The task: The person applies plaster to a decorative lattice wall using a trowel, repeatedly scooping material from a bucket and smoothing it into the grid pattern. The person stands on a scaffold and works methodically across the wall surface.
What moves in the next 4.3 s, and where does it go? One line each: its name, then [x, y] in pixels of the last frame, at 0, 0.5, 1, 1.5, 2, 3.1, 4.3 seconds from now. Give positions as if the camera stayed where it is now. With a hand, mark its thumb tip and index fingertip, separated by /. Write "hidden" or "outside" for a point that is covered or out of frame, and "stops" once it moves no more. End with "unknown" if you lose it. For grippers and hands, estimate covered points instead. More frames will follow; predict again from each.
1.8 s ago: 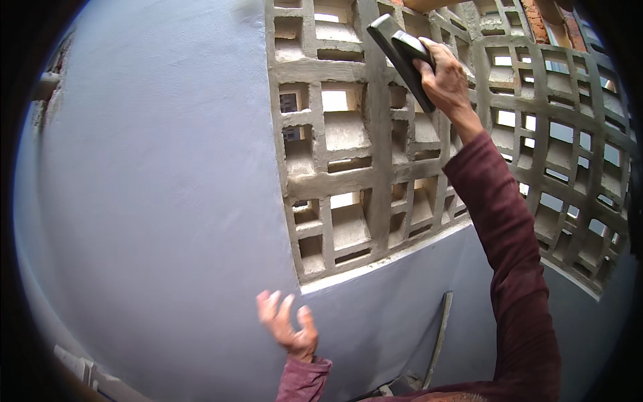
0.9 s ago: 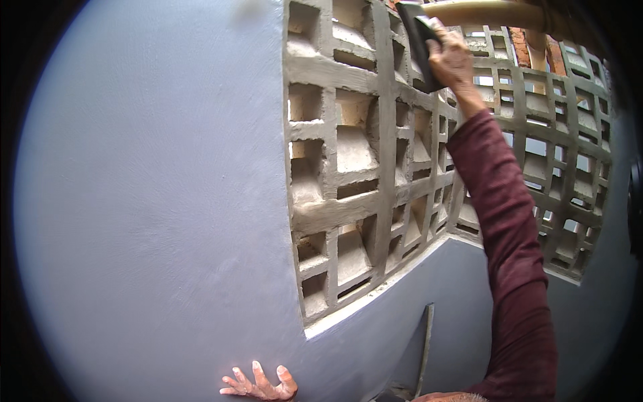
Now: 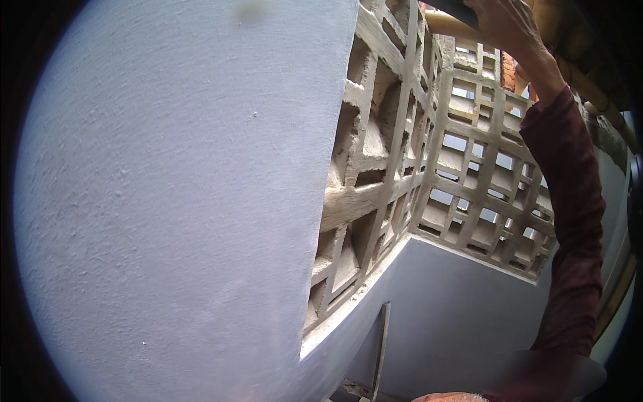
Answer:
dark rectangular plastering trowel: [454, 10] [483, 238] outside outside outside outside [434, 59]
left hand: outside outside outside outside outside outside [266, 390]/[238, 394]
right hand: [461, 7]/outside [496, 239]/[498, 223] [446, 396]/[439, 399] outside outside outside [447, 70]/[454, 54]

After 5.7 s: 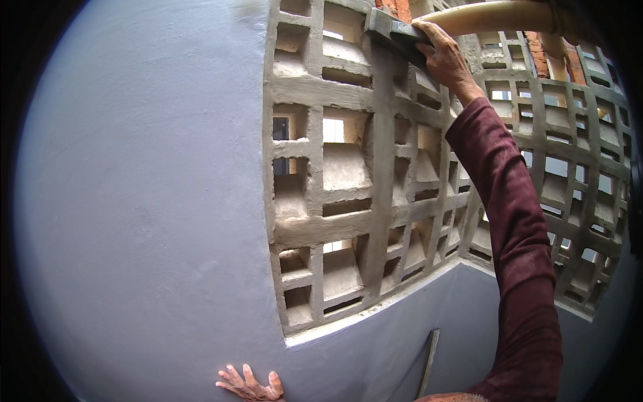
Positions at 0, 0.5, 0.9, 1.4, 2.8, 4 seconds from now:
dark rectangular plastering trowel: [402, 38] [400, 38] [412, 51] [389, 38] [408, 66] [372, 342]
left hand: [275, 374]/[244, 365] [268, 375]/[240, 365] [268, 375]/[241, 366] [277, 374]/[246, 364] [271, 374]/[245, 364] [375, 377]/[367, 353]
right hand: [422, 43]/[415, 24] [421, 40]/[413, 20] [422, 44]/[423, 22] [400, 23]/[398, 13] [416, 55]/[411, 36] [394, 360]/[368, 358]

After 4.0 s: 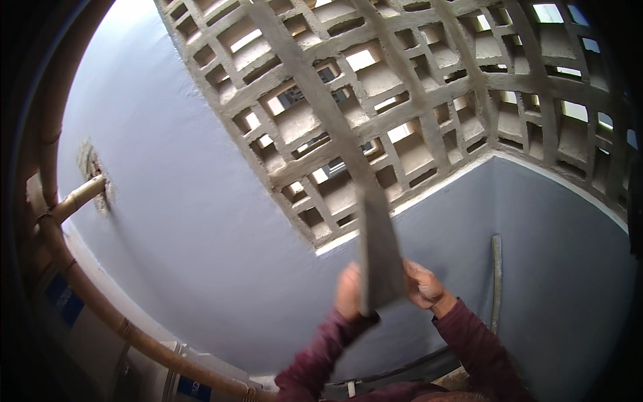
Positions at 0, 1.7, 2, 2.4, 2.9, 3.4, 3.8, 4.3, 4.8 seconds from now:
dark rectangular plastering trowel: [379, 249] [250, 48] [244, 56] [250, 50] [321, 183] [359, 221] [306, 47] [310, 59] [301, 54]
left hand: [369, 280]/[368, 259] [236, 56]/[229, 46] [230, 60]/[224, 51] [235, 52]/[231, 46] [297, 237]/[305, 210] [368, 283]/[396, 275] [304, 296]/[282, 289] stops
right hand: [410, 267]/[391, 266] [476, 381]/[477, 386] [477, 380]/[479, 384] [477, 380]/[479, 384] [443, 309]/[435, 308] [365, 212]/[353, 188] [304, 41]/[297, 22] [304, 45]/[293, 27] [294, 37]/[283, 22]

